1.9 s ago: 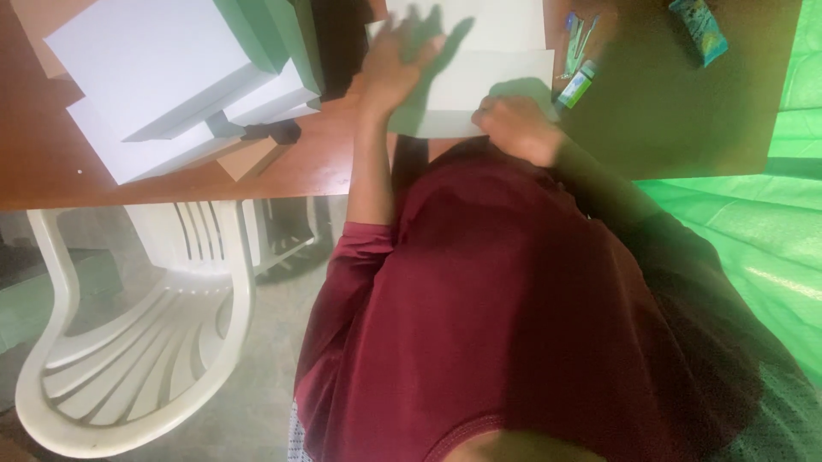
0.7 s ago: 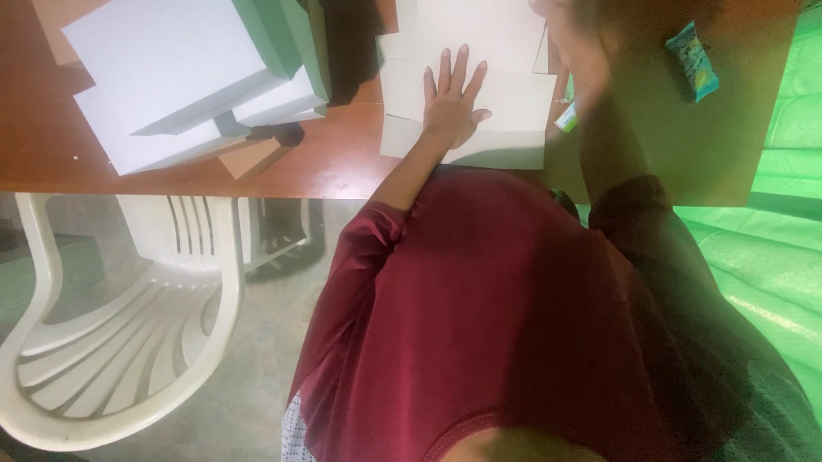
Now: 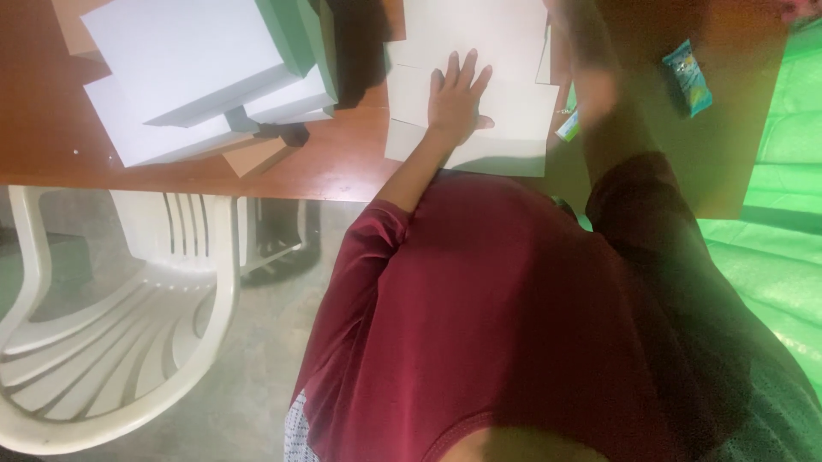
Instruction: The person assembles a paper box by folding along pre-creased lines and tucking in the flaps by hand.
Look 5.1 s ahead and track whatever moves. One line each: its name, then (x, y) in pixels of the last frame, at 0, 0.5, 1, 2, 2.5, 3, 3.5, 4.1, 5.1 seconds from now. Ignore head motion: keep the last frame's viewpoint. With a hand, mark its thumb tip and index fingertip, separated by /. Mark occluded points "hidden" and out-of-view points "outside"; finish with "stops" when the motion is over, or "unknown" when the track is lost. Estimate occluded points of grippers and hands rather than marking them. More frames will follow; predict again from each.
left hand: (490, 125)/(487, 66) (481, 120)/(477, 85) (492, 80)/(485, 35) (474, 96)/(468, 43) (481, 103)/(447, 34) (475, 114)/(473, 47) (464, 57)/(468, 37) (458, 5)/outside (463, 17)/outside

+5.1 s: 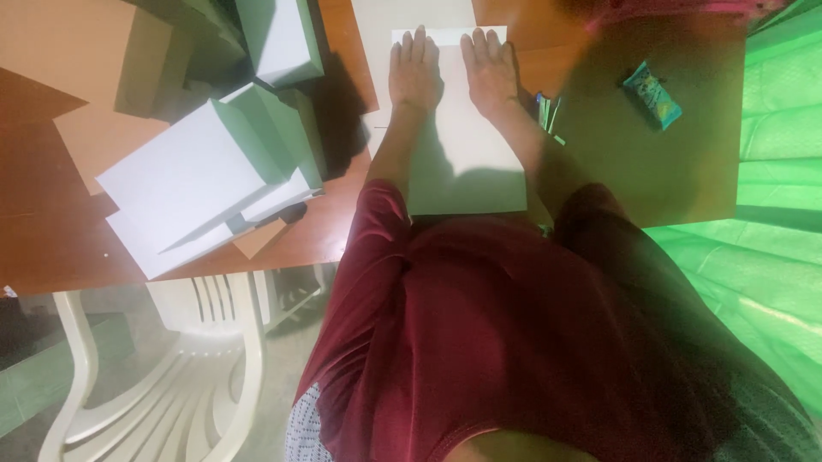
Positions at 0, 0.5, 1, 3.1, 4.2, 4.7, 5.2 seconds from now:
flat white cardboard box blank: (452, 124) (444, 125) (453, 121) (445, 115) (442, 104) (448, 103) (450, 105)
left hand: (433, 70)/(427, 35) (446, 74)/(443, 31) (458, 80)/(414, 27) (483, 148)/(465, 102) (483, 128)/(462, 77) (458, 127)/(461, 108) (452, 124)/(456, 112)
right hand: (478, 71)/(469, 37) (455, 66)/(453, 32) (467, 70)/(478, 27) (510, 72)/(504, 45) unknown

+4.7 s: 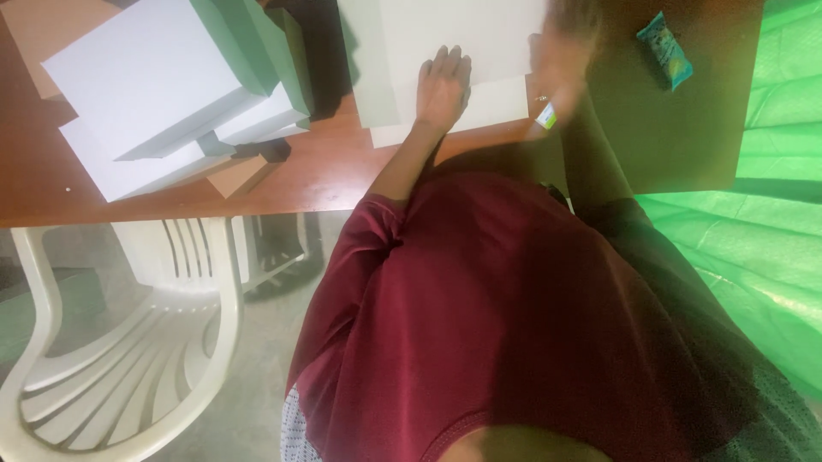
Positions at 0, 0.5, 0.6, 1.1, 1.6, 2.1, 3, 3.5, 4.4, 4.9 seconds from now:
flat white cardboard box blank: (452, 54) (454, 57) (453, 56) (459, 54) (457, 59) (457, 64) (450, 63) (443, 63) stops
left hand: (461, 83)/(465, 61) (455, 78)/(460, 66) (456, 76)/(460, 68) (454, 68)/(461, 55) (453, 70)/(457, 52) (460, 83)/(454, 65) (428, 71)/(430, 60) (420, 66)/(421, 58) (476, 72)/(472, 55) (475, 72)/(466, 55)
right hand: (524, 55)/(530, 26) (488, 86)/(488, 69) (488, 81)/(486, 68) (480, 70)/(494, 54) (479, 72)/(497, 47) (472, 84)/(496, 51) (496, 107)/(499, 66) (490, 99)/(494, 73) (487, 67)/(496, 50) (493, 81)/(497, 46)

